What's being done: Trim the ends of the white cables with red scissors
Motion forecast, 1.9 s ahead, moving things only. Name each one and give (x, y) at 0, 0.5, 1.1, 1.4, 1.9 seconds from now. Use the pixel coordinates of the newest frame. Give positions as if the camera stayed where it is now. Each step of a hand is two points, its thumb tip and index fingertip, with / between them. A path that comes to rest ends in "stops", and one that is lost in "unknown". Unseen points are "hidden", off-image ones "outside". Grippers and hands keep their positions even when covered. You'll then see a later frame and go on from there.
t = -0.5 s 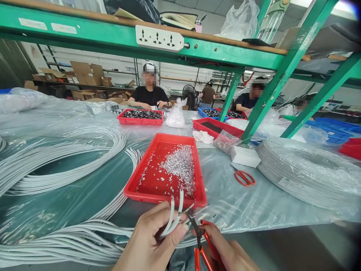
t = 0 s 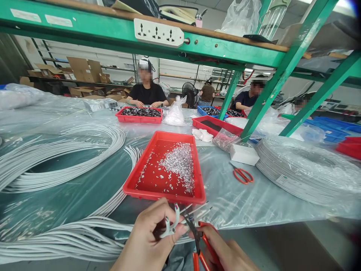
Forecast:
red-handled scissors: hidden (217, 229) (219, 246) (211, 256) (210, 251)
small bunch of white cables: (171, 228) (160, 220) (172, 263) (173, 267) (168, 264)
left hand: (181, 220)/(177, 232) (183, 221)/(173, 230) (175, 236)/(189, 258) unknown

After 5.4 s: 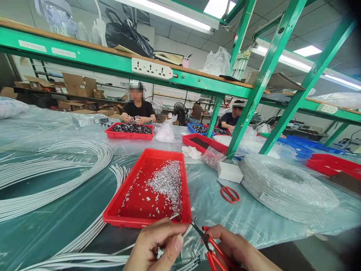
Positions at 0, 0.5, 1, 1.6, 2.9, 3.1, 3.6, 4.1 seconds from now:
red-handled scissors: hidden (201, 249) (203, 239) (199, 232) (183, 228) (184, 222) (182, 226) (183, 220)
small bunch of white cables: (172, 241) (168, 241) (158, 237) (150, 233) (142, 235) (142, 232) (144, 230) (146, 230)
left hand: (185, 235)/(193, 231) (186, 228)/(182, 243) (174, 229)/(174, 242) (162, 214)/(166, 224) (157, 224)/(159, 235) (158, 218)/(163, 227) (158, 225)/(161, 231) (157, 226)/(164, 227)

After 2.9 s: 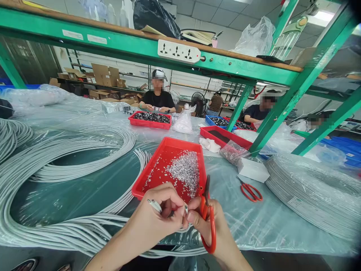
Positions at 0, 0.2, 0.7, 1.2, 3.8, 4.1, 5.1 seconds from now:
red-handled scissors: (207, 215) (208, 209) (205, 212) (206, 207) (239, 243) (234, 239) (232, 232)
small bunch of white cables: (168, 212) (168, 209) (169, 209) (170, 209) (185, 216) (191, 225) (188, 216)
left hand: (181, 206)/(184, 216) (183, 201)/(188, 210) (182, 206)/(186, 213) (181, 207)/(188, 210) (202, 218)/(196, 234) (209, 235)/(201, 253) (208, 221)/(198, 224)
right hand: (182, 216)/(185, 221) (183, 215)/(188, 213) (183, 212)/(186, 218) (181, 217)/(183, 219) (218, 250)/(209, 231) (208, 247)/(201, 236) (202, 221)/(209, 231)

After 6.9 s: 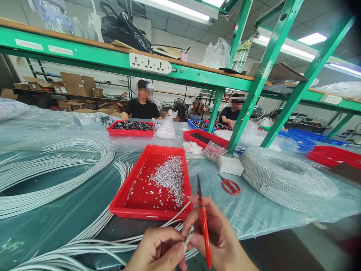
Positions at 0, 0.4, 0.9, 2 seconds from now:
red-handled scissors: (204, 222) (197, 245) (198, 236) (211, 228)
small bunch of white cables: (183, 242) (172, 224) (166, 220) (177, 232)
right hand: (193, 245)/(192, 202) (201, 270)/(190, 244) (200, 260)/(192, 226) (180, 235)/(187, 234)

